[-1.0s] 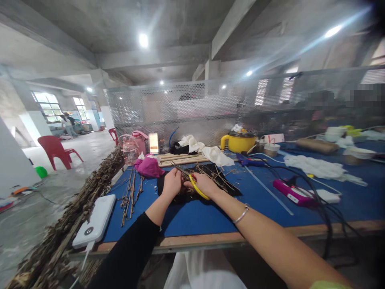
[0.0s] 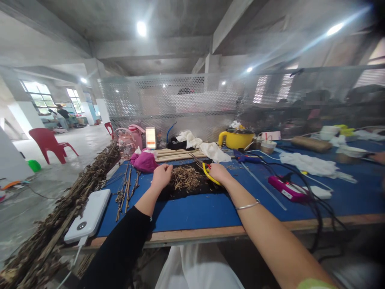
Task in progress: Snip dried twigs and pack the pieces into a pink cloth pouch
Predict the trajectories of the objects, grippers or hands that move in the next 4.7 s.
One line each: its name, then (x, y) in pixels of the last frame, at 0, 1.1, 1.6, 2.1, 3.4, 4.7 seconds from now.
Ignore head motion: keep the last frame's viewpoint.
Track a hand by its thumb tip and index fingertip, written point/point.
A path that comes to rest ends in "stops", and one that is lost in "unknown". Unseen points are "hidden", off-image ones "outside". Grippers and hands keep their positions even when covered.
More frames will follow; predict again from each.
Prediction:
scissors with yellow and red handles: (205, 166) (207, 161) (207, 161) (203, 160) (208, 157) (208, 158)
left hand: (172, 166)/(172, 173) (174, 161)/(172, 162) (173, 163)/(172, 162) (171, 163)/(171, 162) (174, 169)/(171, 162) (165, 162)/(168, 166)
right hand: (206, 177)/(209, 174) (202, 175)/(202, 170) (203, 175)/(202, 169) (199, 176)/(199, 170) (202, 172)/(203, 167) (202, 171)/(203, 167)

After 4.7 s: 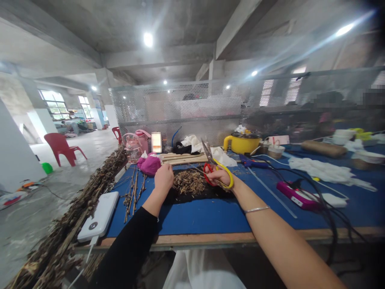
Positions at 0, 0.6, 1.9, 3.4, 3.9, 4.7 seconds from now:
scissors with yellow and red handles: (213, 163) (208, 164) (206, 164) (211, 162) (203, 165) (196, 172)
thin dried twig: (197, 169) (199, 174) (194, 170) (195, 170) (197, 178) (192, 175)
left hand: (171, 167)/(174, 170) (201, 180)/(199, 182) (186, 167)/(187, 165) (188, 170)/(184, 171) (201, 183)/(198, 185) (192, 174)/(190, 174)
right hand: (207, 176)/(208, 171) (196, 171)/(201, 168) (198, 177)/(200, 173) (200, 168)/(203, 168) (195, 173)/(199, 174) (190, 183)/(197, 175)

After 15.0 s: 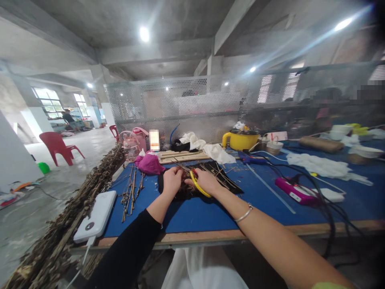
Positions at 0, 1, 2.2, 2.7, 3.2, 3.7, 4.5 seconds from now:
scissors with yellow and red handles: (191, 173) (192, 174) (216, 163) (216, 161) (212, 163) (209, 171) (213, 162)
left hand: (182, 170)/(185, 172) (182, 170)/(185, 173) (174, 171)/(174, 169) (174, 170)/(173, 168) (174, 170)/(174, 168) (175, 171)/(175, 169) (180, 174)/(181, 170)
right hand: (186, 181)/(194, 177) (186, 182)/(194, 178) (217, 169)/(217, 166) (217, 168)/(217, 167) (210, 173)/(212, 169) (214, 175)/(213, 175) (210, 172)/(213, 169)

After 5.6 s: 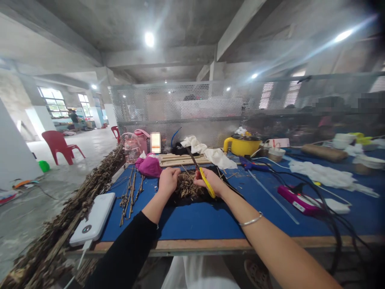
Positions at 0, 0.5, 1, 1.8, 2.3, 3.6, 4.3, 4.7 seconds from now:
scissors with yellow and red handles: (200, 170) (200, 170) (198, 173) (203, 167) (197, 173) (195, 174) stops
thin dried twig: (188, 173) (188, 174) (191, 181) (190, 172) (190, 185) (191, 185) (191, 186) (189, 182)
left hand: (179, 169)/(181, 173) (181, 171)/(182, 173) (180, 167)/(180, 174) (181, 171)/(180, 165) (188, 171)/(189, 176) (193, 176)/(194, 181) (192, 176)/(193, 181) (190, 174)/(191, 180)

